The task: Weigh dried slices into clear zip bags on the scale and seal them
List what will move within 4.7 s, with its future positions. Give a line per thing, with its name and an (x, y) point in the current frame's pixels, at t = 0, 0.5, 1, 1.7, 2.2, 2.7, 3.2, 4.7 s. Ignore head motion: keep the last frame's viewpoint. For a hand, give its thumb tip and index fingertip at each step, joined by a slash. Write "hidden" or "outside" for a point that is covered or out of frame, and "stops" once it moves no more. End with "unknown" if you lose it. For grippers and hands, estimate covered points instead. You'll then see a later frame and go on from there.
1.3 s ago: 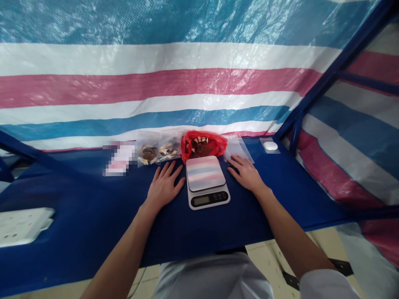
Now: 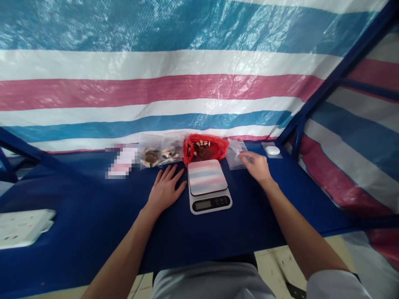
clear zip bag: (237, 152) (227, 156) (205, 165) (187, 174) (191, 163) (186, 170) (195, 161) (196, 164)
left hand: (184, 182)/(184, 170) (187, 175)/(188, 168) (197, 158)/(197, 158) (189, 153)/(189, 151) (183, 147)/(181, 145) (190, 148)/(190, 147) (198, 152)/(198, 157) (194, 152)/(187, 161)
right hand: (241, 156)/(238, 155) (235, 157)/(232, 156) (219, 158)/(215, 158) (192, 158)/(191, 156) (198, 147)/(196, 146) (196, 151)/(194, 150) (201, 144)/(200, 147) (206, 151)/(205, 153)

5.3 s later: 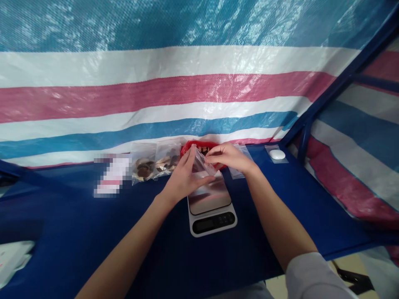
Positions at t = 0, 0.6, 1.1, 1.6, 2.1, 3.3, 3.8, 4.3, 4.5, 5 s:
clear zip bag: (201, 169) (200, 170) (199, 172) (199, 174) (200, 174) (200, 175) (198, 175) (194, 172) (189, 171) (178, 172)
left hand: (213, 179)/(198, 144) (204, 175)/(198, 146) (204, 176)/(200, 150) (206, 178)/(201, 150) (212, 181)/(199, 150) (211, 175)/(202, 153) (209, 175)/(203, 155) (205, 170)/(200, 156) (200, 167)/(195, 154) (191, 165)/(187, 150)
right hand: (204, 161)/(203, 162) (204, 163)/(204, 163) (205, 155)/(204, 157) (202, 164)/(202, 165) (200, 167)/(197, 167) (199, 166)/(200, 170) (201, 167)/(203, 170) (207, 159)/(207, 161) (210, 155)/(206, 152) (197, 162)/(195, 156)

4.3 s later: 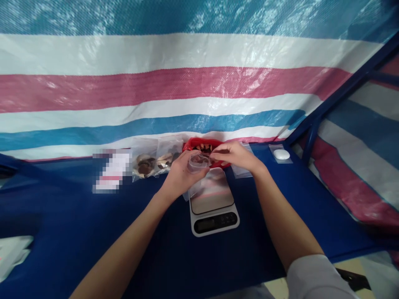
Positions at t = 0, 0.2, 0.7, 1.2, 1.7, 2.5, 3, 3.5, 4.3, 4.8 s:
clear zip bag: (196, 170) (192, 169) (181, 170) (183, 171) (185, 172) (192, 174) (192, 175) (182, 169) (175, 169) (178, 171)
left hand: (209, 169)/(203, 154) (203, 166)/(198, 152) (194, 163)/(190, 148) (196, 166)/(193, 150) (197, 165)/(194, 152) (205, 169)/(202, 151) (205, 172)/(201, 152) (193, 163)/(188, 144) (186, 160)/(182, 143) (191, 162)/(188, 143)
right hand: (211, 157)/(210, 160) (213, 153)/(209, 150) (199, 160)/(197, 154) (202, 162)/(201, 157) (203, 158)/(201, 158) (197, 160)/(193, 160) (196, 165)/(191, 163) (205, 156)/(200, 155) (189, 162)/(188, 156) (198, 162)/(195, 157)

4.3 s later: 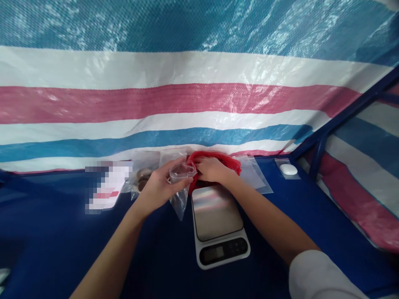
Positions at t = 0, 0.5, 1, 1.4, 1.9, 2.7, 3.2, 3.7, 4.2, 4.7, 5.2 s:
clear zip bag: (181, 188) (185, 190) (186, 191) (186, 192) (188, 192) (193, 190) (197, 195) (195, 190) (194, 189) (194, 190) (197, 192)
left hand: (194, 178)/(188, 158) (199, 181)/(195, 159) (200, 181)/(196, 159) (201, 182)/(197, 161) (202, 182)/(198, 163) (208, 185)/(204, 164) (213, 190)/(209, 169) (210, 184)/(206, 170) (209, 184)/(204, 166) (209, 184)/(206, 169) (212, 188)/(209, 169)
right hand: (194, 176)/(192, 169) (203, 177)/(199, 170) (212, 179)/(204, 177) (208, 178)/(201, 175) (206, 177)/(203, 174) (211, 167)/(209, 165) (203, 181)/(199, 181) (218, 169)/(211, 165) (213, 175)/(208, 171) (212, 171)/(209, 170) (212, 175)/(207, 173)

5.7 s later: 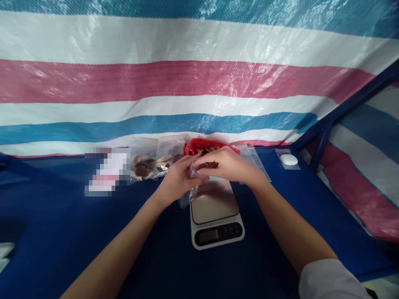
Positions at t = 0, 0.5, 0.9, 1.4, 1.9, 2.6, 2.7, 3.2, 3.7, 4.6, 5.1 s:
clear zip bag: (192, 181) (190, 175) (188, 174) (187, 173) (186, 174) (192, 178) (192, 179) (192, 179) (188, 174) stops
dried slice: hidden hidden hidden hidden (203, 156) (199, 162) (198, 165) hidden hidden hidden hidden
left hand: (209, 179)/(207, 163) (203, 170)/(199, 153) (203, 168)/(197, 152) (201, 167)/(195, 151) (200, 166)/(194, 151) (206, 173)/(204, 157) (206, 173)/(204, 156) (207, 173)/(205, 158) (200, 168)/(197, 152) stops
right hand: (200, 170)/(195, 172) (214, 156)/(207, 154) (200, 163)/(198, 159) (199, 161)/(197, 158) (201, 155)/(200, 154) (205, 158)/(200, 161) (204, 160)/(200, 165) (203, 165)/(196, 169) (221, 152)/(215, 150) (215, 154)/(209, 151) (213, 153)/(210, 152)

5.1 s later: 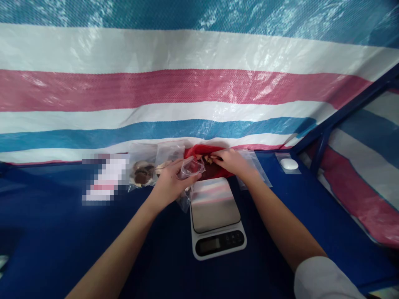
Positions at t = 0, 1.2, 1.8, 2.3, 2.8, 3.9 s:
clear zip bag: (189, 181) (189, 182) (192, 184) (194, 187) (195, 185) (217, 194)
left hand: (201, 174)/(199, 159) (201, 175)/(199, 160) (205, 180)/(203, 161) (207, 183)/(205, 163) (208, 183)/(203, 156) (203, 209)/(203, 191)
right hand: (213, 158)/(210, 157) (207, 165)/(206, 163) (206, 165)/(204, 163) (200, 175)/(196, 182) unknown

